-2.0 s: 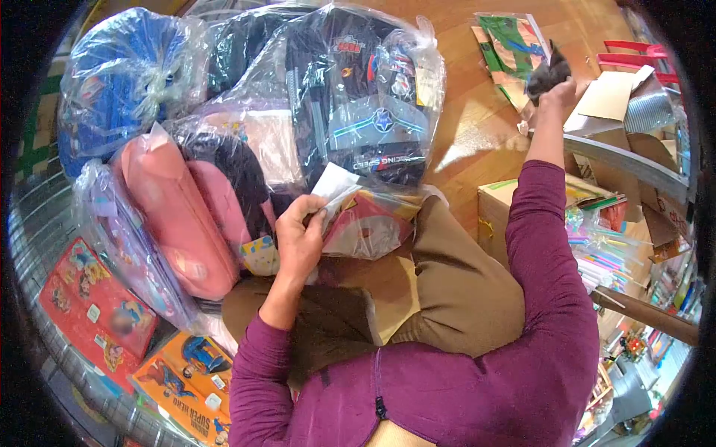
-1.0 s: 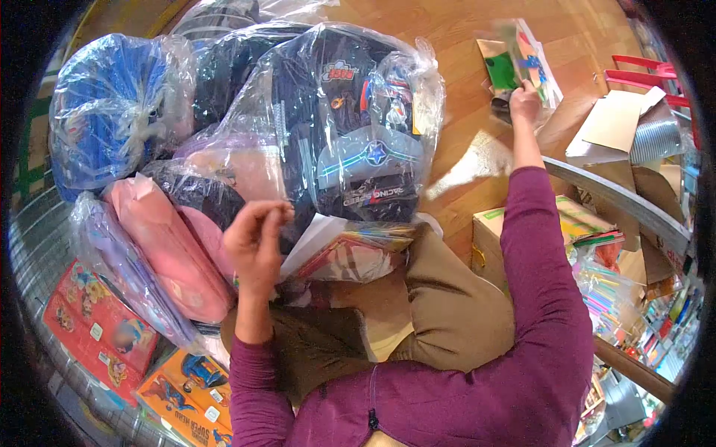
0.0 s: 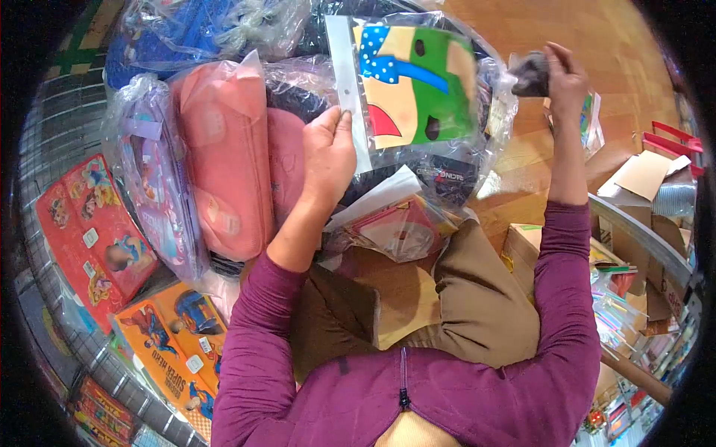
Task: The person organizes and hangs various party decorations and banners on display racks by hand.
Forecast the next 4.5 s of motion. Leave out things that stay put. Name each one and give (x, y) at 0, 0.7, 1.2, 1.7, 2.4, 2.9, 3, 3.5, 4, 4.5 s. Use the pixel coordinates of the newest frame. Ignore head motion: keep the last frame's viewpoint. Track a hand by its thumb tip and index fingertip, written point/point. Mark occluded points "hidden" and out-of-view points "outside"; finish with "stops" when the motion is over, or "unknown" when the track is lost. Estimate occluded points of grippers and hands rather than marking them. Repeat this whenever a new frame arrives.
dark gray cleaning cloth: (530, 75) (433, 53) (417, 111) (379, 77) (555, 64) (539, 51) (401, 88) (472, 66) (416, 38) (451, 88)
large green and tan decoration packet: (408, 87) (402, 92) (408, 86) (416, 86) (445, 52) (427, 111) (428, 102) (421, 103) (417, 107) (418, 94)
left hand: (348, 114)/(358, 119) (363, 126)/(361, 130) (361, 127)/(360, 127) (361, 124)/(358, 123) (423, 38)/(427, 28) (375, 119)/(382, 110) (372, 121)/(378, 111) (363, 115)/(373, 110) stops
right hand: (543, 54)/(543, 43) (440, 68)/(432, 46) (425, 144)/(400, 132) (388, 108)/(366, 92) (572, 68)/(575, 61) (538, 79)/(543, 59) (439, 117)/(420, 97) (474, 77)/(469, 55) (425, 47)/(419, 29) (468, 106)/(459, 91)

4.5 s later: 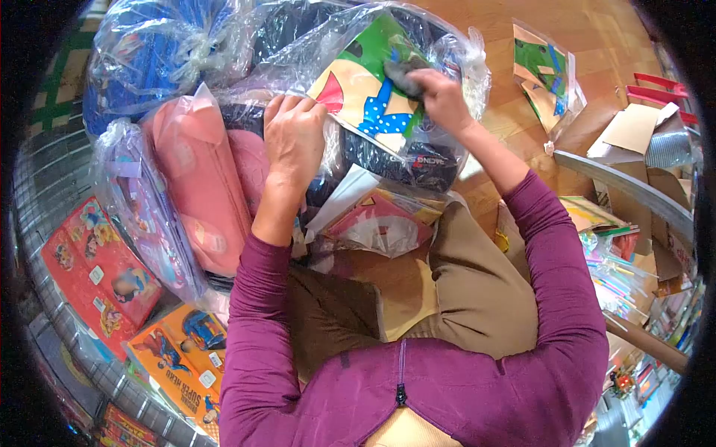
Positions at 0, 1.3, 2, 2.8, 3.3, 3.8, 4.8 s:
dark gray cleaning cloth: (405, 74) (536, 107) (528, 98) (513, 54) (371, 68) (404, 47) (378, 103)
large green and tan decoration packet: (369, 87) (392, 215) stops
green decoration packet with blue stripes: (544, 76) (544, 76) (546, 54) (435, 52) (346, 85) (369, 85) (369, 76)
left hand: (316, 115)/(322, 110) (349, 220)/(337, 221) (349, 163)/(348, 161) (344, 113)/(290, 64) (326, 104)/(343, 110) (327, 109)/(345, 109) (324, 109)/(336, 113)
right hand: (426, 88)/(413, 75) (557, 84)/(554, 86) (544, 83)/(548, 93) (475, 30)/(470, 38) (382, 64)/(377, 34) (400, 65)/(382, 46) (380, 127)/(353, 117)

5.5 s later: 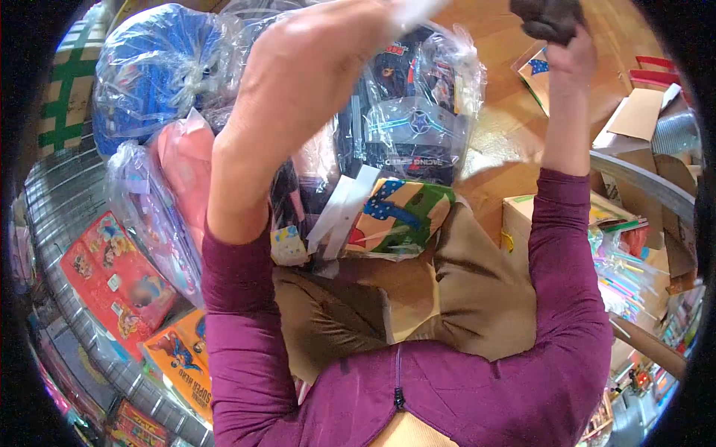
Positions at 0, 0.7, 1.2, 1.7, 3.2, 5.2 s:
dark gray cleaning cloth: (546, 17) (355, 64) (401, 76) hidden (438, 79) (439, 30)
green decoration packet with blue stripes: (416, 11) (366, 89) (363, 89) (450, 179) (389, 217) (389, 217)
small tan decoration packet with blue bow: (536, 74) (536, 74) (536, 74) hidden (392, 44) (337, 78)
left hand: (373, 30)/(400, 18) (332, 124)/(340, 115) (335, 118)/(341, 110) (286, 159)/(302, 135) (248, 126)/(294, 111) (319, 112)/(327, 103)
right hand: (549, 31)/(546, 21) (364, 79)/(347, 58) (406, 92)/(390, 76) (549, 117)/(542, 104) (446, 57)/(423, 43) (452, 26)/(449, 15)

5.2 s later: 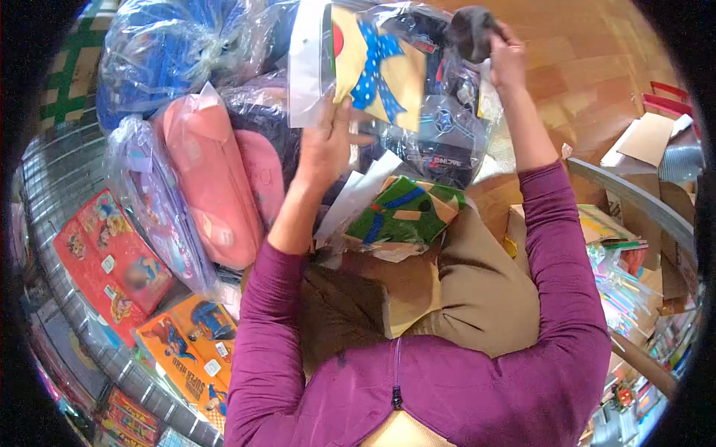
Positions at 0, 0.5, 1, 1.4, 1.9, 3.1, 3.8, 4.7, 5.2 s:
dark gray cleaning cloth: (470, 34) (543, 31) (421, 41) (368, 41) (539, 49) hidden hidden hidden hidden
small tan decoration packet with blue bow: (369, 69) (382, 58) (377, 56) (375, 56) (377, 80) (386, 227) (396, 224) hidden hidden
stack of pink decoration packets: hidden hidden hidden hidden hidden (351, 225) (354, 252) hidden hidden
left hand: (348, 101)/(356, 94) (360, 101)/(375, 83) (363, 104)/(377, 86) (363, 105)/(375, 89) (289, 148)/(291, 118) (382, 234)/(360, 227) (372, 262)/(359, 254) unknown
right hand: (483, 31)/(482, 20) (547, 37)/(550, 24) (433, 58)/(421, 37) (382, 67)/(359, 56) (545, 37)/(542, 30) (413, 215)/(397, 185) (410, 197)/(399, 191) unknown

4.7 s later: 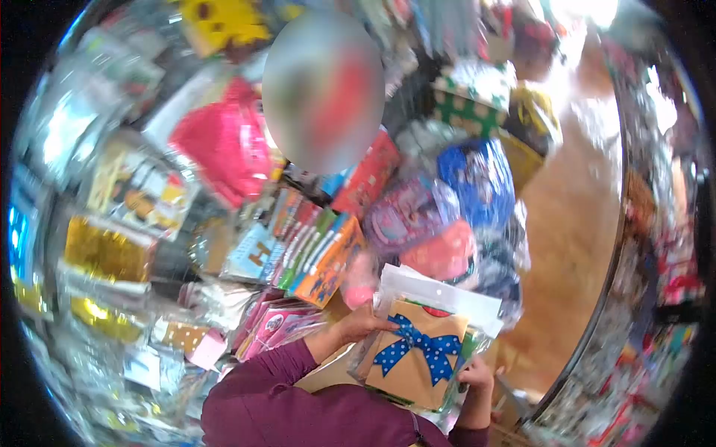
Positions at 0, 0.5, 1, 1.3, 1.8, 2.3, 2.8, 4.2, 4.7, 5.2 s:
dark gray cleaning cloth: hidden hidden hidden (302, 371) (135, 325) (117, 98) (172, 58) outside outside outside
green decoration packet with blue stripes: hidden hidden hidden hidden hidden hidden hidden (215, 217) (228, 219) (197, 214)
small tan decoration packet with blue bow: (417, 352) (362, 367) (171, 344) (173, 316) (135, 328) (102, 179) (148, 155) (143, 16) (172, 13) outside
stack of pink decoration packets: (403, 335) (343, 354) (214, 341) (175, 321) (168, 275) (153, 210) (156, 211) (193, 258) (206, 278) (176, 294)
left hand: (395, 331)/(402, 301) (284, 381)/(285, 305) (195, 350)/(198, 314) (181, 333)/(181, 305) (198, 314)/(194, 282) (189, 213)/(181, 187) (193, 215)/(192, 197) (214, 264)/(219, 266) (225, 276)/(233, 273) (201, 283)/(205, 277)
right hand: (454, 378)/(450, 338) (433, 340)/(428, 336) (250, 293)/(267, 262) (209, 221)/(237, 206) (81, 207)/(76, 157) unknown

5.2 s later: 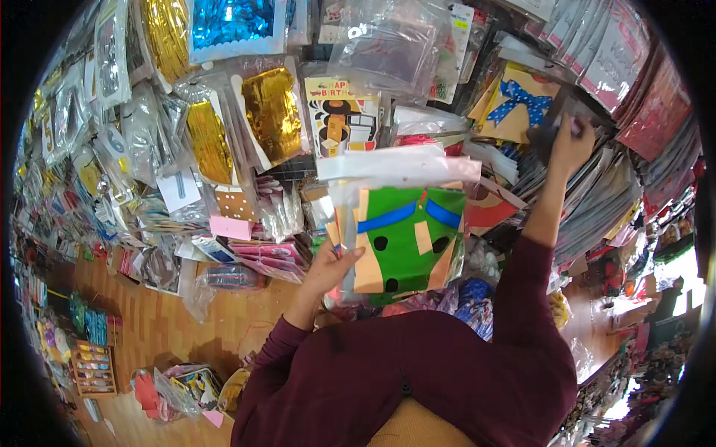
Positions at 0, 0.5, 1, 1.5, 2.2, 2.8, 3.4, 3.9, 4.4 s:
dark gray cleaning cloth: (548, 132) (494, 227) (514, 225) (518, 228) (550, 224) (577, 142) (573, 136) (572, 137) (513, 218)
large green and tan decoration packet: hidden hidden hidden hidden (416, 220) (413, 231) (415, 230) (420, 229) (430, 226)
green decoration packet with blue stripes: (407, 232) (436, 221) (459, 210) (465, 221) (499, 205) (530, 123) (529, 111) (529, 113) (513, 101)
stack of pink decoration packets: (333, 229) (366, 210) (387, 190) (394, 194) (384, 200) (348, 204) (347, 204) (356, 198) (362, 198)
left hand: (363, 248)/(360, 242) (395, 231)/(393, 222) (413, 216)/(412, 202) (386, 199)/(396, 213) (385, 202)/(394, 220) (351, 216)/(361, 233) (350, 217)/(360, 235) (362, 210)/(375, 222) (367, 208)/(372, 228)
right hand: (566, 112)/(577, 115) (487, 190)/(495, 187) (517, 177)/(515, 172) (527, 191)/(532, 179) (562, 166)/(554, 162) (571, 89)/(570, 87) (566, 81)/(570, 80) (561, 80)/(569, 78) (520, 174)/(520, 172)

